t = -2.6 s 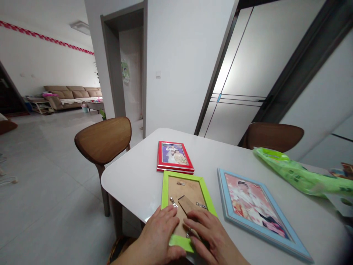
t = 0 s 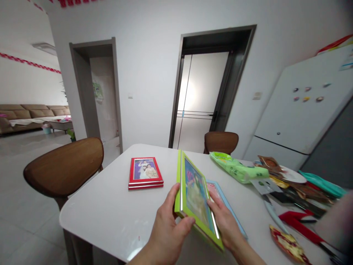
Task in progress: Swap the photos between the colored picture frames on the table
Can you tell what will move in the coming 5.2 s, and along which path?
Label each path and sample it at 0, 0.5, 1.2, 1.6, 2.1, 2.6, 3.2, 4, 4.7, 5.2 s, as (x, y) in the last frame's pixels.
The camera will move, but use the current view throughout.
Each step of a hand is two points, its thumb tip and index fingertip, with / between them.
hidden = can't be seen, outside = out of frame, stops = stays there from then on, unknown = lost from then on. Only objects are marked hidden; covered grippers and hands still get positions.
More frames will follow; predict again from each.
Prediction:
green picture frame: (196, 197) (210, 198) (207, 201) stops
red picture frame: (146, 170) (146, 170) (145, 171) (153, 175) (150, 214) (148, 234) (147, 233) (147, 232) (147, 233) (150, 232)
brown backing board with stand: hidden hidden hidden hidden (152, 210) (149, 230) (148, 232) (146, 233) (147, 231) (150, 231)
purple wedding photo: (146, 169) (146, 169) (145, 170) (152, 174) hidden hidden hidden hidden hidden hidden
left hand: (191, 218)/(179, 184) (198, 220)/(199, 202) (137, 197)/(134, 180) (145, 204)/(144, 191) (140, 207)/(137, 185) (124, 237)/(127, 210) (124, 235)/(127, 207) (125, 237)/(126, 210) (127, 237)/(127, 210) (130, 235)/(129, 210)
right hand: (206, 197)/(202, 187) (226, 196)/(226, 191) (157, 176)/(160, 174) (163, 174)/(164, 173) (154, 251)/(146, 224) outside/(122, 264) (163, 216)/(159, 216) (142, 205)/(142, 206) (154, 264)/(145, 261) (156, 235)/(148, 222)

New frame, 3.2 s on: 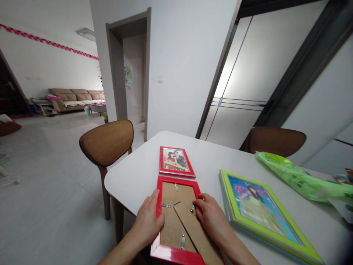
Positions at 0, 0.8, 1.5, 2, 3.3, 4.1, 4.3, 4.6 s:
red picture frame: (182, 218) (181, 216) (182, 218) (186, 218) (190, 217) stops
brown backing board with stand: (182, 216) (180, 217) (182, 216) (184, 216) (140, 205) (131, 189) stops
purple wedding photo: hidden hidden hidden hidden (190, 216) (153, 200) (155, 204) (156, 205)
left hand: (160, 212)/(162, 188) (160, 214)/(160, 190) (161, 214)/(161, 191) (165, 214)/(164, 191) (131, 192)/(130, 182) (139, 210)/(139, 191) (138, 216)/(139, 199) (138, 217)/(140, 201)
right hand: (198, 207)/(192, 205) (175, 190)/(174, 190) (191, 249)/(181, 242) (192, 222)/(183, 208) (210, 204)/(212, 189) (207, 203)/(208, 191) (206, 204)/(205, 194) (200, 201)/(199, 190)

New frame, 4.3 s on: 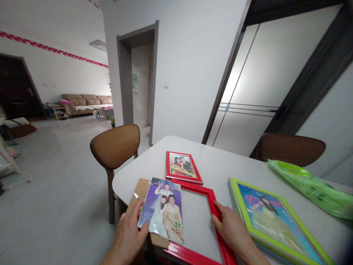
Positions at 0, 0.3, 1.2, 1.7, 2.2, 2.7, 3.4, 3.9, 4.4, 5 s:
brown backing board with stand: (139, 193) (139, 193) (139, 193) (139, 193) (146, 204) (152, 202) (195, 219) stops
purple wedding photo: (163, 209) (164, 210) (190, 205) (200, 220) (197, 222) (199, 222) hidden hidden hidden hidden
left hand: (146, 220)/(147, 203) (146, 221)/(148, 205) (181, 203)/(180, 193) (183, 241)/(180, 212) (159, 249)/(162, 212) (143, 225)/(147, 202) (191, 250)/(191, 224) outside/(191, 227) outside/(190, 225) outside/(189, 225)
right hand: (215, 212)/(214, 202) (209, 208)/(207, 198) (203, 202)/(200, 194) (208, 205)/(200, 191) (207, 205)/(207, 200) (160, 225)/(157, 203) (211, 246)/(203, 229) (212, 218)/(206, 214) (214, 218)/(206, 210) (203, 248)/(190, 243)

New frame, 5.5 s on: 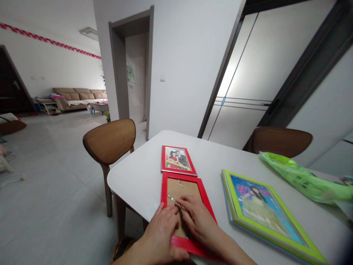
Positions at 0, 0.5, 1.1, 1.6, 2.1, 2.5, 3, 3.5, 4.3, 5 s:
red picture frame: (186, 211) (187, 211) (184, 201) (220, 199) (257, 197) (264, 204) (264, 208) stops
red picture frame: (178, 160) (178, 160) (178, 160) (178, 160) (178, 160) (178, 160) (179, 167) (184, 200) (175, 199) (180, 205)
purple wedding photo: hidden hidden hidden hidden (257, 195) (264, 202) (264, 206) stops
photo of couple in red dress and dark suit: (178, 159) (178, 159) (178, 159) (178, 159) (178, 159) (178, 159) (179, 165) (183, 199) hidden hidden
left hand: outside/(183, 227) (185, 263)/(180, 235) (182, 230)/(185, 227) unknown
right hand: (183, 210)/(174, 205) (178, 198)/(173, 197) (181, 179)/(183, 184) unknown

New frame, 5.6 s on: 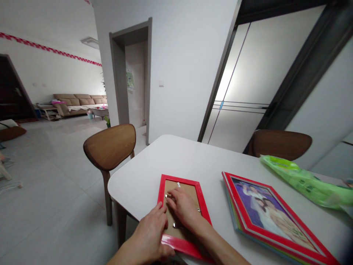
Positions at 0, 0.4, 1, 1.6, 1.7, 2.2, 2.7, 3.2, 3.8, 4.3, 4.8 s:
red picture frame: (184, 214) (186, 214) (187, 215) (193, 221) (193, 221) (190, 215) stops
brown backing board with stand: (184, 211) (185, 213) (185, 213) (189, 207) (179, 203) (142, 204) (133, 203) stops
photo of couple in red dress and dark suit: hidden hidden hidden hidden (200, 186) (190, 211) (190, 210) (173, 186) (160, 202) (160, 203) (172, 189)
left hand: (172, 258)/(170, 228) (171, 256)/(172, 230) (177, 259)/(174, 233) (175, 217)/(171, 193) (169, 206)/(167, 190) (134, 198)/(134, 191) (149, 207)/(149, 190) (168, 209)/(170, 188) (141, 213)/(143, 196) (152, 225)/(156, 201) (165, 200)/(167, 190)
right hand: (173, 197)/(171, 198) (200, 205)/(193, 206) (183, 188)/(180, 183) (193, 207)/(189, 198) (188, 204)/(185, 195) (211, 215)/(209, 199) (208, 207)/(213, 193) (208, 203)/(212, 189) (208, 209)/(206, 198) (171, 201)/(170, 192) (186, 194)/(180, 192)

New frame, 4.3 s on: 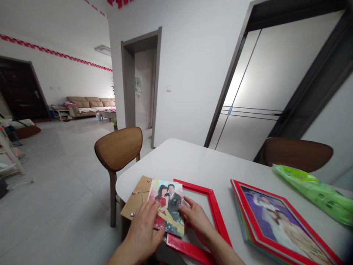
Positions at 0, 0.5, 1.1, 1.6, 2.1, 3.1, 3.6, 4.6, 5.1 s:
red picture frame: (197, 220) (197, 220) (197, 220) (197, 220) (197, 220) (197, 220) (194, 215) stops
brown backing board with stand: (140, 200) (140, 200) (140, 200) (140, 200) (147, 203) (204, 216) (196, 211) stops
photo of couple in red dress and dark suit: (167, 206) (180, 193) (199, 216) (200, 216) (195, 215) hidden hidden hidden hidden
left hand: (159, 228)/(162, 205) (173, 203)/(175, 193) (179, 244)/(182, 217) (182, 247)/(184, 223) (133, 230)/(142, 204) (198, 251)/(193, 222) (191, 254)/(189, 234) (186, 253)/(186, 237) (184, 252)/(182, 239)
right hand: (177, 205)/(176, 196) (194, 199)/(187, 196) (210, 208)/(203, 194) (210, 205)/(205, 198) (192, 213)/(189, 203) (220, 254)/(216, 232) (213, 242)/(208, 225) (208, 208)/(205, 213) (196, 237)/(187, 233)

